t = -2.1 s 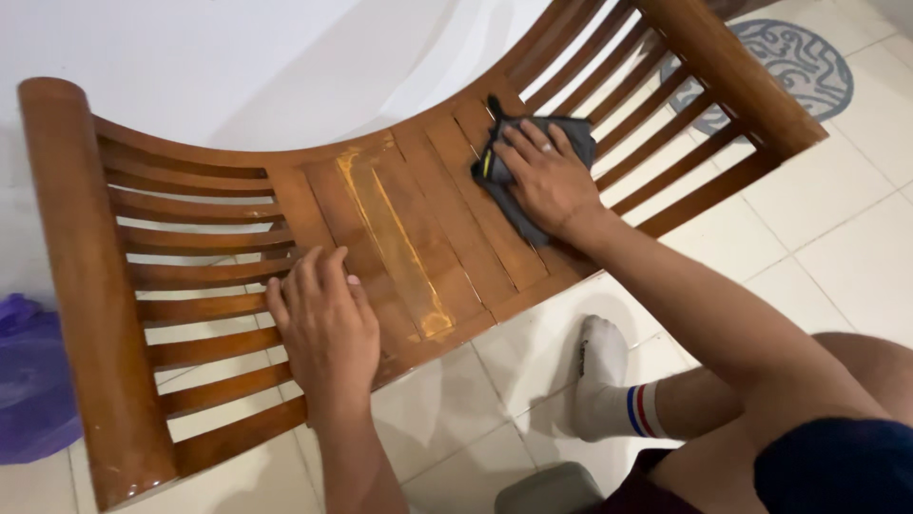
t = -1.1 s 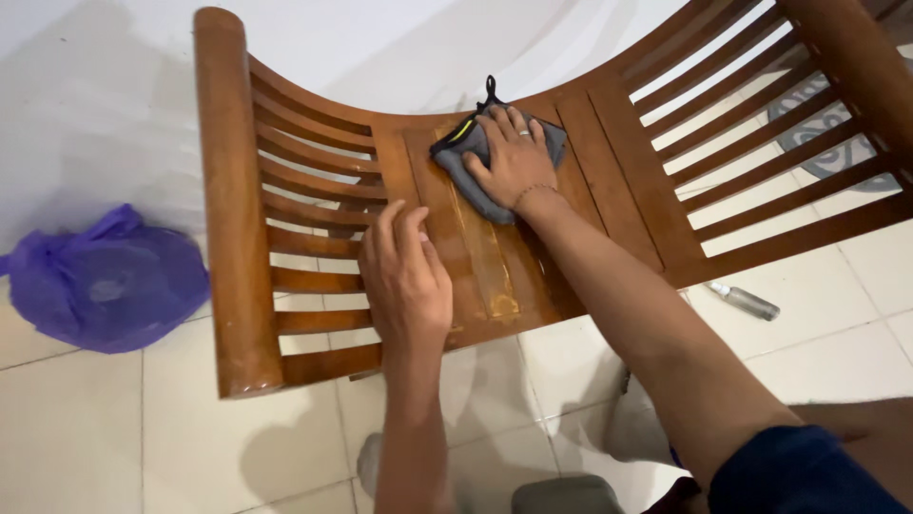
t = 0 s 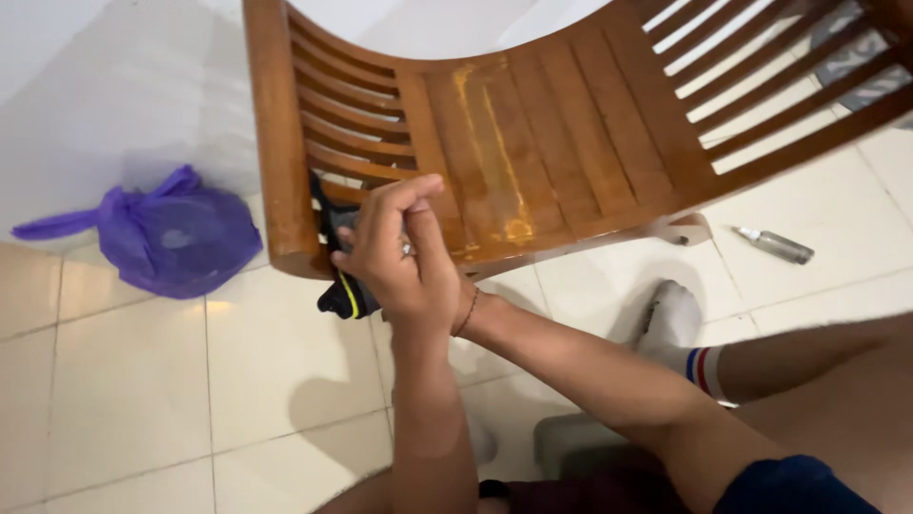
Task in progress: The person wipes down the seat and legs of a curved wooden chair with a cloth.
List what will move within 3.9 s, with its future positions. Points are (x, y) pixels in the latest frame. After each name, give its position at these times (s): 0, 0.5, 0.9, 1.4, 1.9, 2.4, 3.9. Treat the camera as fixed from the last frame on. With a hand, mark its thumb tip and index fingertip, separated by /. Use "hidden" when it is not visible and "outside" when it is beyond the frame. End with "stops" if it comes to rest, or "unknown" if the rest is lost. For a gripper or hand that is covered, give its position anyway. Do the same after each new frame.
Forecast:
gray cloth with yellow trim: (349, 257) (557, 241) (652, 199) (597, 143) (551, 83) (519, 218) (520, 215)
left hand: (414, 197)/(429, 181) (488, 210)/(498, 197) (518, 209)/(518, 198) (489, 204)/(489, 186) (498, 199)/(494, 188) (457, 197)/(460, 192) (480, 196)/(476, 190)
right hand: (376, 291)/(355, 258) (567, 270)/(526, 262) (642, 246)/(612, 203) (572, 160)/(560, 118) (520, 90)/(519, 56) (501, 237)/(480, 194) (496, 240)/(475, 194)

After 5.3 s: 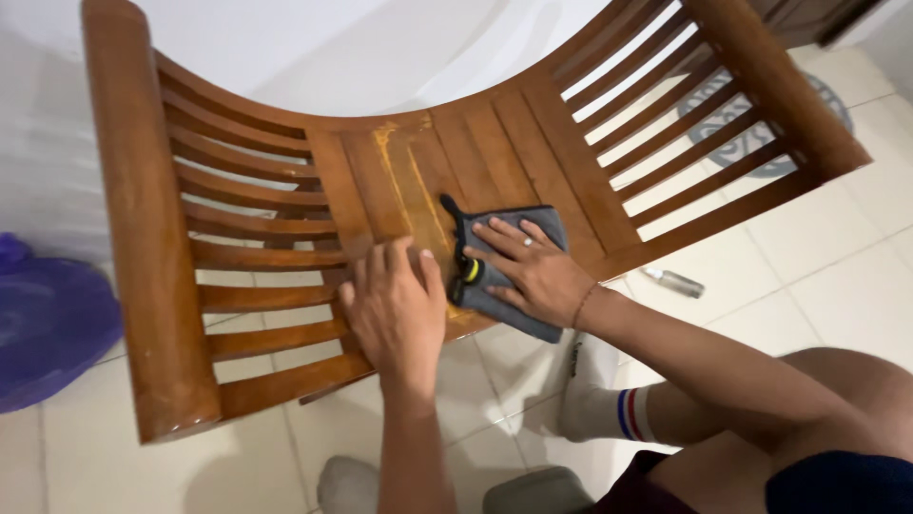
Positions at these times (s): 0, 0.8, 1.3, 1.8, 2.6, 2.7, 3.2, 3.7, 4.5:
gray cloth with yellow trim: (508, 266) (478, 144) (519, 263) (581, 180) (572, 161) (576, 195) (538, 220) (489, 120) (483, 273)
left hand: (424, 249)/(406, 241) (431, 252)/(413, 242) (433, 253)/(415, 243) (438, 248)/(419, 238) (436, 252)/(418, 241) (435, 251)/(418, 240) (440, 250)/(422, 239) (442, 258)/(425, 253) (433, 243)/(410, 223)
right hand: (493, 293)/(471, 249) (456, 144)/(460, 107) (501, 289)/(483, 243) (551, 193)/(548, 154) (543, 174)/(544, 130) (549, 210)/(546, 165) (514, 236)/(503, 192) (461, 121)/(466, 85) (459, 303)/(435, 249)

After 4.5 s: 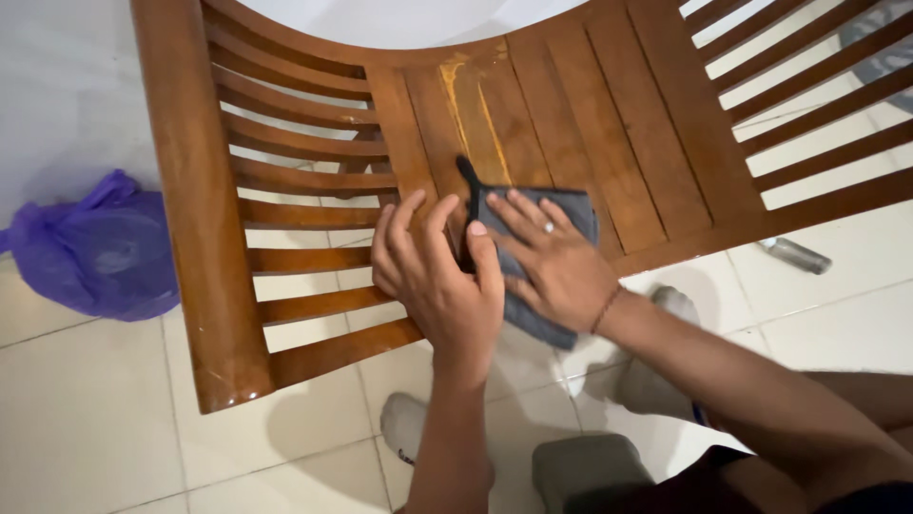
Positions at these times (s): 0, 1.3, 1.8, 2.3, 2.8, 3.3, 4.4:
gray cloth with yellow trim: (534, 254) (495, 250) (442, 102) (480, 192) (528, 240) (517, 92) (611, 278)
left hand: (475, 227)/(450, 202) (446, 243)/(438, 235) (463, 243)/(455, 233) (463, 245)/(453, 235) (461, 241)/(455, 231) (482, 244)/(472, 228) (541, 318)/(541, 307)
right hand: (505, 284)/(481, 225) (475, 271)/(447, 223) (429, 99)/(420, 62) (476, 211)/(445, 170) (517, 258)/(496, 248) (498, 79)/(478, 66) (599, 315)/(582, 280)

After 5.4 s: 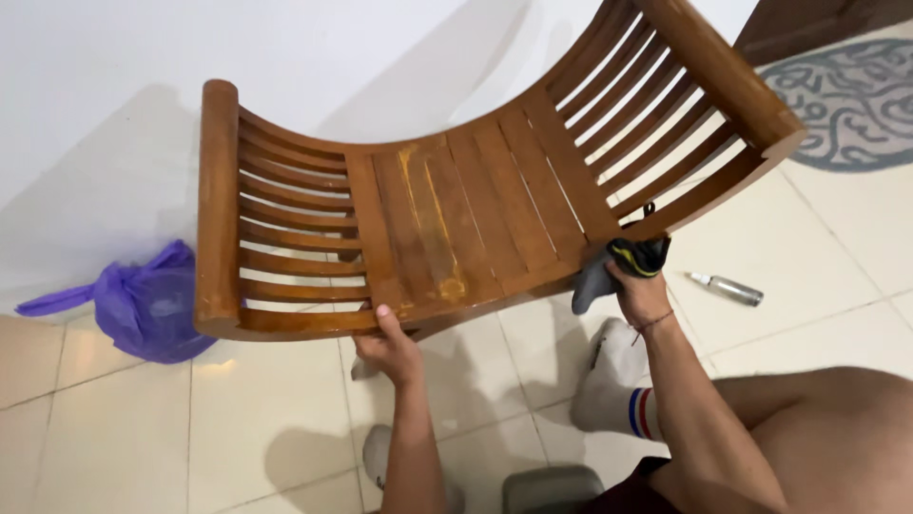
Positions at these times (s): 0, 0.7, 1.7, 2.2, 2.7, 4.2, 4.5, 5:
curved wooden chair: (474, 214) (475, 241) (479, 225) (482, 220) (481, 222) (448, 238) (430, 226) (462, 197)
gray cloth with yellow trim: (622, 266) (637, 203) (581, 159) (582, 161) (585, 164) (488, 215) (462, 202) (336, 199)
left hand: (382, 307)/(366, 300) (332, 256)/(305, 247) (351, 195)/(359, 215) (355, 191)/(362, 212) (352, 197)/(356, 212) (342, 255)/(339, 249) (354, 235)/(349, 230) (368, 237)/(373, 247)
right hand: (611, 264)/(618, 243) (619, 188)/(628, 161) (563, 145)/(568, 142) (563, 148)/(569, 148) (575, 153)/(590, 147) (493, 232)/(457, 191) (480, 225)/(437, 193) (335, 204)/(310, 174)

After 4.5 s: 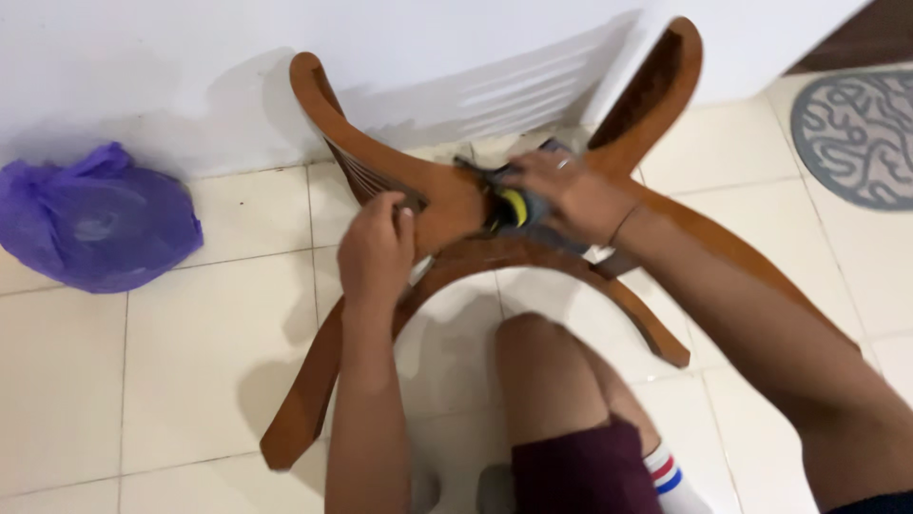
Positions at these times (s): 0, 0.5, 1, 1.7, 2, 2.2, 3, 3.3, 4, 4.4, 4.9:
curved wooden chair: (492, 214) (533, 200) (526, 200) (534, 209) (517, 225) (521, 231) (529, 229) (520, 236) (523, 226) (505, 231) (505, 231)
gray cloth with yellow trim: (531, 193) (378, 153) (365, 141) (493, 200) (539, 213) (532, 216) (395, 296) (547, 223) (450, 230) (518, 223) (575, 221)
left hand: (406, 209)/(398, 200) (414, 209)/(413, 219) (407, 207)/(396, 210) (388, 217)/(388, 219) (375, 250)/(378, 245) (345, 306)/(350, 300) (306, 351)/(302, 329) (379, 287)/(366, 270) (372, 276)/(372, 298) stops
right hand: (543, 222)/(505, 177) (376, 159)/(353, 116) (360, 157)/(334, 115) (496, 220)/(459, 190) (554, 240)/(507, 207) (534, 241)/(494, 211) (399, 317)/(359, 305) (536, 269)/(512, 224) (435, 260)/(407, 222) (506, 247)/(486, 198) (551, 226)/(548, 184)

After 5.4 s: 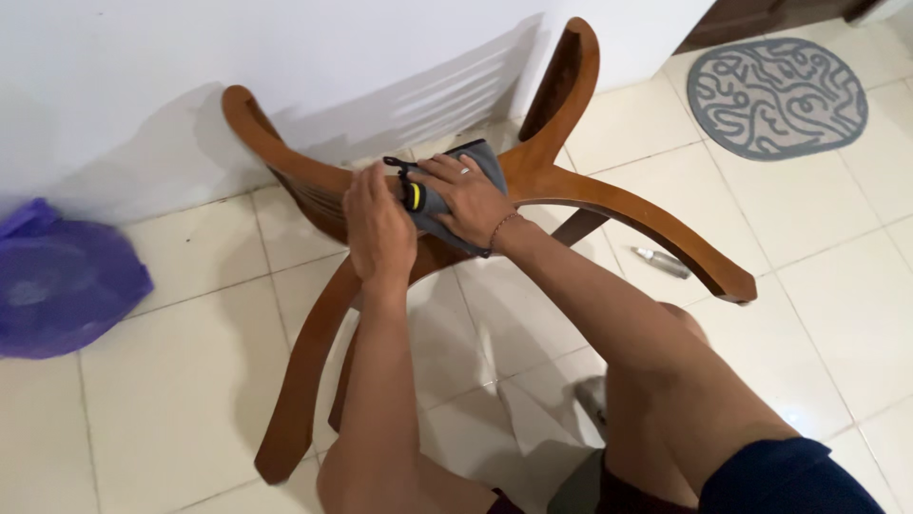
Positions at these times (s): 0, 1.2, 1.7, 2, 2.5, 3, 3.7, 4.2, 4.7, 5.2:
curved wooden chair: (442, 203) (460, 203) (449, 212) (448, 205) (453, 190) (461, 190) (463, 189) (464, 202) (460, 207) (470, 203)
gray cloth with yellow trim: (454, 194) (535, 195) (475, 191) (498, 185) (478, 177) (530, 178) (440, 191) (559, 186) (445, 200) (600, 201)
left hand: (397, 197)/(383, 164) (414, 196)/(396, 168) (412, 200)/(396, 173) (412, 199)/(397, 174) (414, 191)/(389, 173) (403, 195)/(385, 172) (380, 199)/(379, 169) (386, 208)/(385, 187) stops
right hand: (440, 216)/(414, 172) (514, 208)/(499, 167) (458, 219)/(437, 179) (491, 222)/(466, 179) (466, 204)/(437, 167) (526, 205)/(497, 166) (422, 216)/(396, 182) (543, 208)/(521, 165) (430, 232)/(408, 195) (582, 220)/(568, 178)

